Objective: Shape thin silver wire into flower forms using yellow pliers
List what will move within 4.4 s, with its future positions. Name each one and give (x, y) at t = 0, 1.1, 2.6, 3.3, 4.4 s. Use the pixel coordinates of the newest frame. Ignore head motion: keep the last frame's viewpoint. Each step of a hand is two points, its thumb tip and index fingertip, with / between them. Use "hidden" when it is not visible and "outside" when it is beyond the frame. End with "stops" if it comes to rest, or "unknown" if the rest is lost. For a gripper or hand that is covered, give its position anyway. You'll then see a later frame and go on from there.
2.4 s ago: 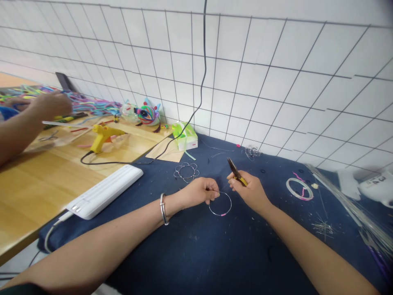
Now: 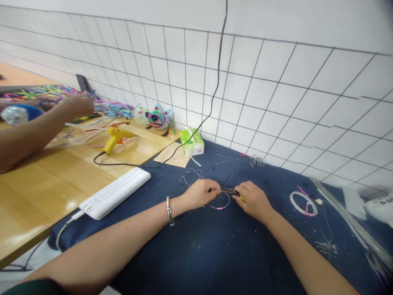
yellow-handled pliers: (235, 193) (234, 196) (235, 190) (241, 186) (242, 185)
silver wire ring with pink beads: (219, 199) (219, 208) (219, 195) (225, 214) (226, 215)
left hand: (219, 192)/(218, 197) (220, 198)/(221, 200) (212, 189)/(214, 191) (221, 203)/(222, 208) (222, 204)/(227, 209)
right hand: (236, 196)/(236, 192) (240, 196)/(237, 191) (237, 193)/(236, 188) (236, 191)/(234, 193) (239, 188)/(237, 190)

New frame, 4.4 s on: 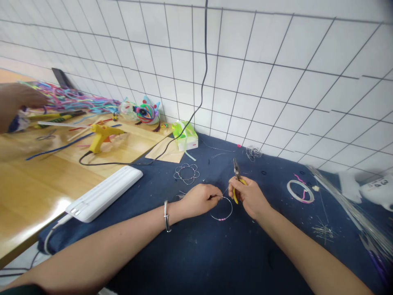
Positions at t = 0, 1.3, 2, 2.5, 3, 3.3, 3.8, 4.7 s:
silver wire ring with pink beads: (222, 208) (219, 204) (217, 207) (215, 199) (216, 196) (215, 190) (212, 188) (218, 204)
short silver wire piece: hidden hidden hidden hidden (224, 176) (220, 169) (219, 168) (226, 183)
left hand: (218, 198)/(223, 202) (217, 197)/(221, 202) (219, 197)/(221, 200) (220, 191)/(225, 193) (218, 188)/(221, 191) (213, 181)/(216, 185) (207, 180)/(208, 185) (215, 193)/(219, 198)

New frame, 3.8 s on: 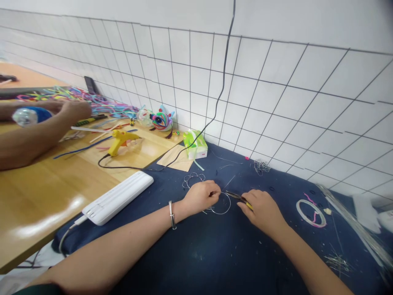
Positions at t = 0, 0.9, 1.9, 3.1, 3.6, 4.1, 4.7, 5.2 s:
yellow-handled pliers: (241, 199) (243, 195) (246, 190) (237, 184) (238, 185) (236, 187) (236, 187) (237, 202)
silver wire ring with pink beads: (220, 203) (226, 221) (227, 212) (222, 207) (227, 208) (229, 214) (224, 209) (224, 207)
short silver wire piece: (228, 183) (234, 200) hidden hidden hidden hidden (231, 188) (228, 187)
left hand: (215, 194)/(217, 199) (224, 209)/(227, 214) (231, 199)/(234, 206) (227, 198)/(228, 199) (227, 199)/(228, 201) (228, 202)/(229, 205) (222, 200)/(225, 203) (220, 197)/(221, 201)
right hand: (242, 204)/(243, 200) (237, 202)/(236, 202) (240, 194)/(239, 195) (232, 188)/(230, 189) (234, 191)/(232, 193) (234, 194)/(231, 195) (235, 192)/(233, 193) (246, 204)/(242, 199)

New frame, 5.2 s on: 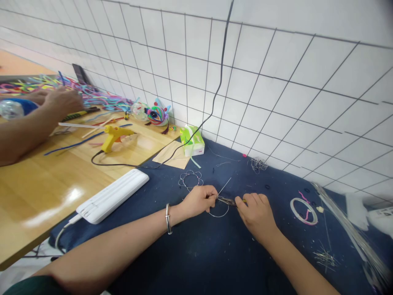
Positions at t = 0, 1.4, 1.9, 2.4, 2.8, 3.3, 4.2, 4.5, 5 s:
short silver wire piece: (224, 187) (223, 187) (226, 184) (224, 188) (225, 184) (229, 188) (213, 186) (215, 186) hidden
right hand: (241, 205)/(237, 199) (237, 207)/(237, 204) (234, 208)/(237, 208) (240, 206)/(239, 202) (236, 207)/(238, 207) (235, 209)/(238, 210) (243, 206)/(240, 201) (242, 206)/(240, 202) (242, 207)/(239, 205)

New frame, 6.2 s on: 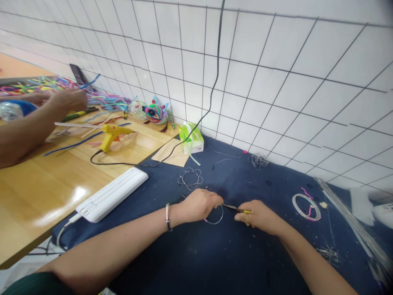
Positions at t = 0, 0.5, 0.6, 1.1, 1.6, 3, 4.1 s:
yellow-handled pliers: (238, 210) (237, 205) (238, 203) (241, 199) (233, 204) (237, 201) (244, 196)
silver wire ring with pink beads: (214, 213) (216, 206) (216, 205) (216, 219) (219, 234) (220, 226) (217, 236)
left hand: (212, 204)/(220, 209) (219, 195)/(219, 204) (219, 193)/(218, 202) (224, 206)/(224, 212) (227, 220)/(226, 228) (225, 215)/(228, 221) (231, 228)/(230, 231)
right hand: (237, 217)/(241, 222) (237, 209)/(240, 215) (237, 207)/(240, 211) (237, 203)/(236, 198) (228, 212)/(229, 215) (232, 210)/(230, 208) (240, 203)/(238, 199)

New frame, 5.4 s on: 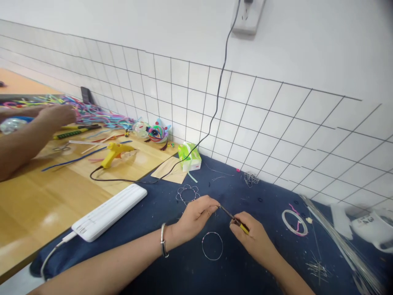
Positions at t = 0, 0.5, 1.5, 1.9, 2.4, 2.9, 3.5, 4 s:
yellow-handled pliers: (236, 221) (230, 221) (230, 221) (233, 221) (235, 219) (234, 219) (228, 224) (238, 218)
left hand: (215, 208)/(221, 208) (214, 208)/(221, 206) (217, 209)/(221, 210) (217, 210)/(218, 216) (217, 211)/(216, 219) (218, 212)/(218, 220) (218, 212)/(218, 218) (216, 209)/(219, 214)
right hand: (234, 223)/(234, 228) (228, 228)/(225, 235) (229, 227)/(228, 236) (231, 227)/(233, 227) (236, 223)/(240, 224) (234, 223)/(237, 223) (226, 226)/(228, 231) (237, 221)/(239, 222)

